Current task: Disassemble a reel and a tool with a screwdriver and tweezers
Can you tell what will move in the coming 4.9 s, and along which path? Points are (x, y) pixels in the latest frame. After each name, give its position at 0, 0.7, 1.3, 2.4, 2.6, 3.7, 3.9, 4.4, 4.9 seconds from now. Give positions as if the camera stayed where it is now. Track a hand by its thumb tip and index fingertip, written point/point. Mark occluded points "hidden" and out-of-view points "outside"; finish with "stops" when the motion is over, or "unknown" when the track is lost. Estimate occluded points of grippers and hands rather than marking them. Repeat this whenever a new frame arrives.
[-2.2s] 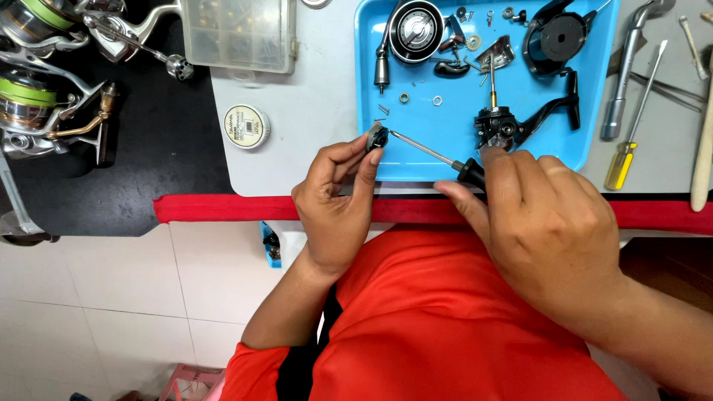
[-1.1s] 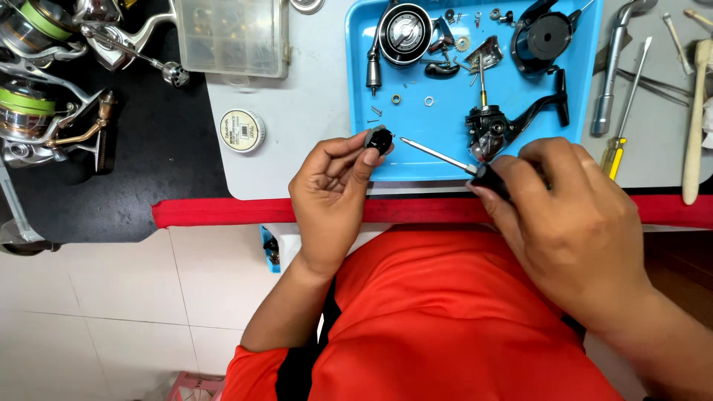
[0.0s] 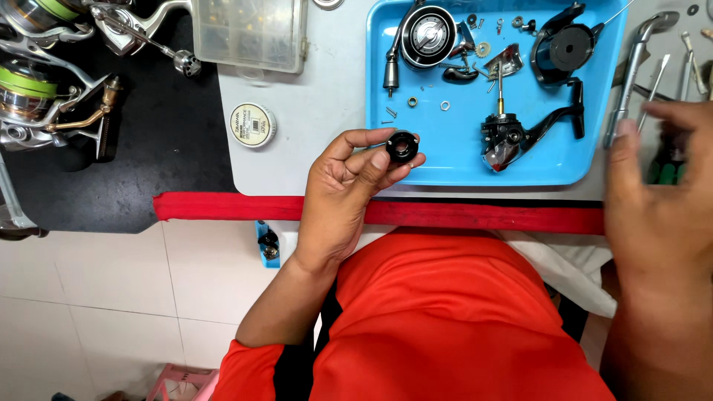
black ring-shaped clutch cover: (402, 147) (411, 156) (401, 155) (394, 149) (390, 151) (368, 150) (383, 155) (401, 168) (404, 167)
metal clutch housing ring: hidden hidden hidden hidden (378, 152) hidden hidden (386, 168) (390, 168)
left hand: (387, 155)/(393, 137) (401, 174)/(400, 138) (388, 171)/(390, 140) (383, 174)/(377, 142) (383, 172)/(376, 142) (351, 164)/(354, 133) (357, 163)/(369, 138) (382, 178)/(380, 154) (385, 177)/(383, 154)
right hand: (601, 126)/(620, 109) (419, 153)/(430, 151) (433, 139)/(439, 139) (381, 151)/(409, 153) (384, 153)/(403, 155) (398, 137)/(400, 128) (375, 173)/(383, 137) (389, 186)/(388, 147) (391, 186)/(393, 148)

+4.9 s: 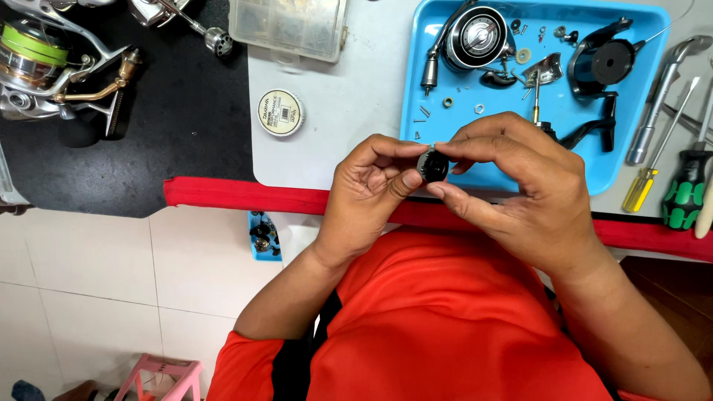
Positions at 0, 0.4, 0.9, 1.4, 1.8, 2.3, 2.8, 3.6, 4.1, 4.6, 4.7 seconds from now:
black ring-shaped clutch cover: (436, 166) (442, 160) (475, 146) (458, 145) (440, 133) (436, 126) stops
metal clutch housing ring: (427, 166) (427, 161) (416, 154) (395, 145) (388, 146) (412, 152) (440, 153) (415, 149) (442, 149) (438, 156) (436, 155)
black roller cage: hidden hidden (416, 154) (395, 145) (388, 146) (411, 152) (439, 153) (409, 149) stops
left hand: (421, 175)/(420, 151) (417, 170)/(421, 147) (403, 161)/(411, 140) (381, 152)/(389, 131) (375, 152)/(383, 132) (395, 158)/(406, 138) (412, 156)/(423, 135) (357, 137)/(377, 127) (363, 141)/(382, 131) (373, 143)/(389, 134) (372, 142)/(389, 134)
right hand: (431, 184)/(439, 147) (439, 180)/(445, 140) (490, 152)/(468, 126) (458, 165)/(464, 127) (437, 153)/(445, 128) (416, 171)/(422, 134) (437, 173)/(456, 141) (417, 167)/(415, 139) (447, 167)/(441, 136) (447, 174)/(438, 147) (449, 171)/(439, 145)

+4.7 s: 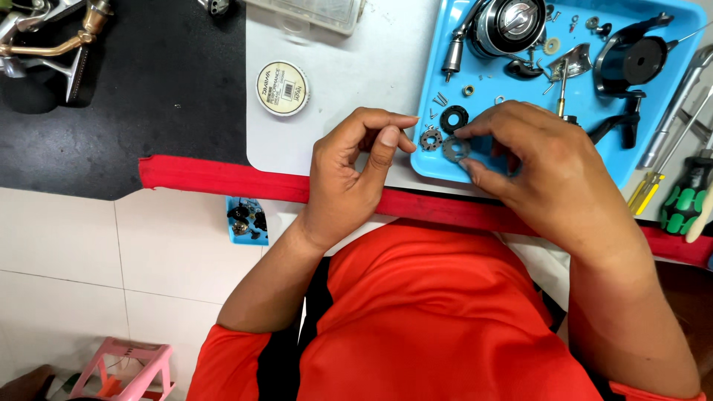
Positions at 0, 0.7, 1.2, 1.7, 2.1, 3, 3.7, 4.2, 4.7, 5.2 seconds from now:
black roller cage: (431, 139) (432, 139) (441, 142) (453, 147) (450, 141) (449, 145) (449, 141) (454, 138) (459, 144) (458, 145)
right hand: (468, 166)/(460, 138) (431, 153)/(442, 129) (444, 156)/(446, 133) (458, 159)/(455, 133) (455, 157)/(449, 131) (450, 162)/(456, 133) (450, 159)/(454, 132) (458, 153)/(465, 128) (468, 160)/(463, 137) (451, 162)/(459, 133)

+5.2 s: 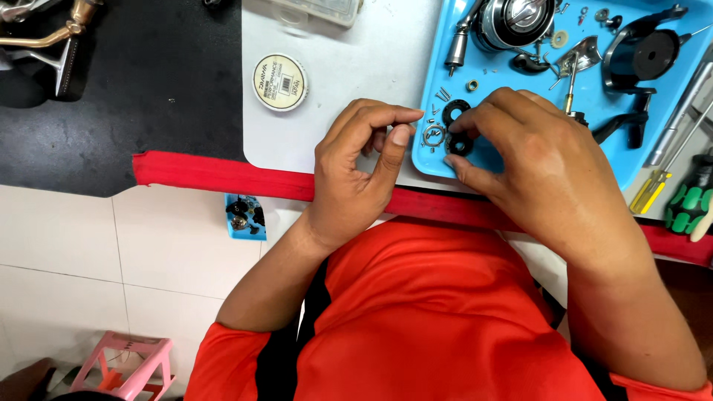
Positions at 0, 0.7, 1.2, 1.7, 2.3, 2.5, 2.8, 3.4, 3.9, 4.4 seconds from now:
black reel body with shaft: (602, 129) (602, 129) (602, 129) (602, 129) (602, 129) (602, 129) (602, 129) (602, 129) (591, 134) (587, 146)
metal clutch housing ring: (455, 143) (463, 133) (476, 130) (475, 122) (476, 106) (477, 108) (473, 94) (468, 78) stops
black roller cage: (460, 144) (464, 133) (477, 130) (477, 122) (477, 106) (477, 108) (475, 94) (468, 78) stops
left hand: (405, 130)/(419, 116) (410, 127)/(424, 117) (410, 126)/(425, 118) (410, 126)/(425, 119) (413, 126)/(428, 119) (413, 126)/(428, 119) (415, 126)/(430, 118) (416, 125)/(430, 117) (440, 139)/(448, 133) (558, 170)/(560, 147)
right hand: (453, 161)/(461, 131) (461, 153)/(469, 125) (475, 148)/(484, 117) (474, 138)/(481, 108) (475, 120)/(486, 94) (474, 121)/(487, 95) (470, 105)/(484, 78) (563, 94)/(580, 83) (614, 141)/(614, 111) (621, 163)/(602, 133)

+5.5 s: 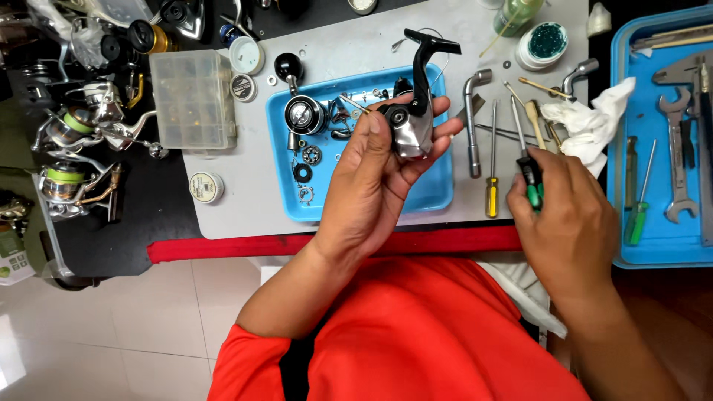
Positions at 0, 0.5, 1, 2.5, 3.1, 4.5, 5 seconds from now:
green and black screwdriver: (525, 156) (449, 206) (395, 211) (401, 214) (410, 212) (345, 211) (366, 182)
black reel body with shaft: (410, 118) (329, 145) (290, 164) (299, 178) (298, 177) (295, 187) (210, 181)
left hand: (377, 119)/(415, 104) (313, 143)/(326, 128) (298, 165)/(298, 149) (318, 179)/(309, 166) (311, 178)/(305, 164) (296, 204)/(295, 183) (220, 193)/(205, 174)
right hand: (522, 178)/(533, 151) (459, 234)/(468, 197) (401, 235)/(406, 207) (403, 224)/(413, 215) (415, 228)/(421, 205) (343, 214)/(340, 201) (351, 201)/(355, 196)

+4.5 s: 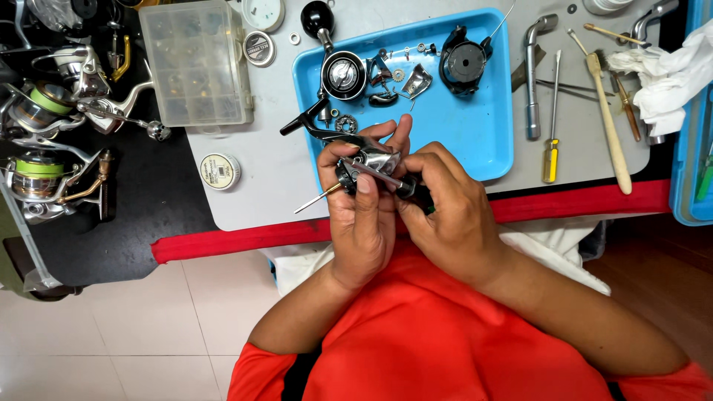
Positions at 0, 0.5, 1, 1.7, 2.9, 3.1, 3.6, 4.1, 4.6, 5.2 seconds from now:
green and black screwdriver: (402, 186) (415, 153) (379, 155) (447, 165) (442, 170) (443, 171) (438, 169) (440, 170) (449, 174) (467, 144)
black reel body with shaft: (363, 159) (254, 158) (259, 174) (338, 140) (377, 124) (376, 126) (371, 126) (369, 131) (375, 139) (364, 142)
left hand: (362, 179)/(356, 155) (263, 173)/(241, 151) (276, 196)/(256, 163) (357, 152)/(346, 103) (380, 139)/(368, 107) (380, 139)/(370, 110) (377, 139)/(363, 112) (375, 140)/(362, 116) (382, 143)/(343, 106) (357, 145)/(380, 119)
right hand: (402, 189)/(400, 174) (403, 174)/(407, 169) (374, 179)/(372, 167) (464, 194)/(472, 163) (463, 170)/(444, 193) (448, 191)/(456, 172) (437, 187)/(459, 178) (443, 185)/(459, 178) (449, 193)/(466, 178) (429, 170)/(436, 147)

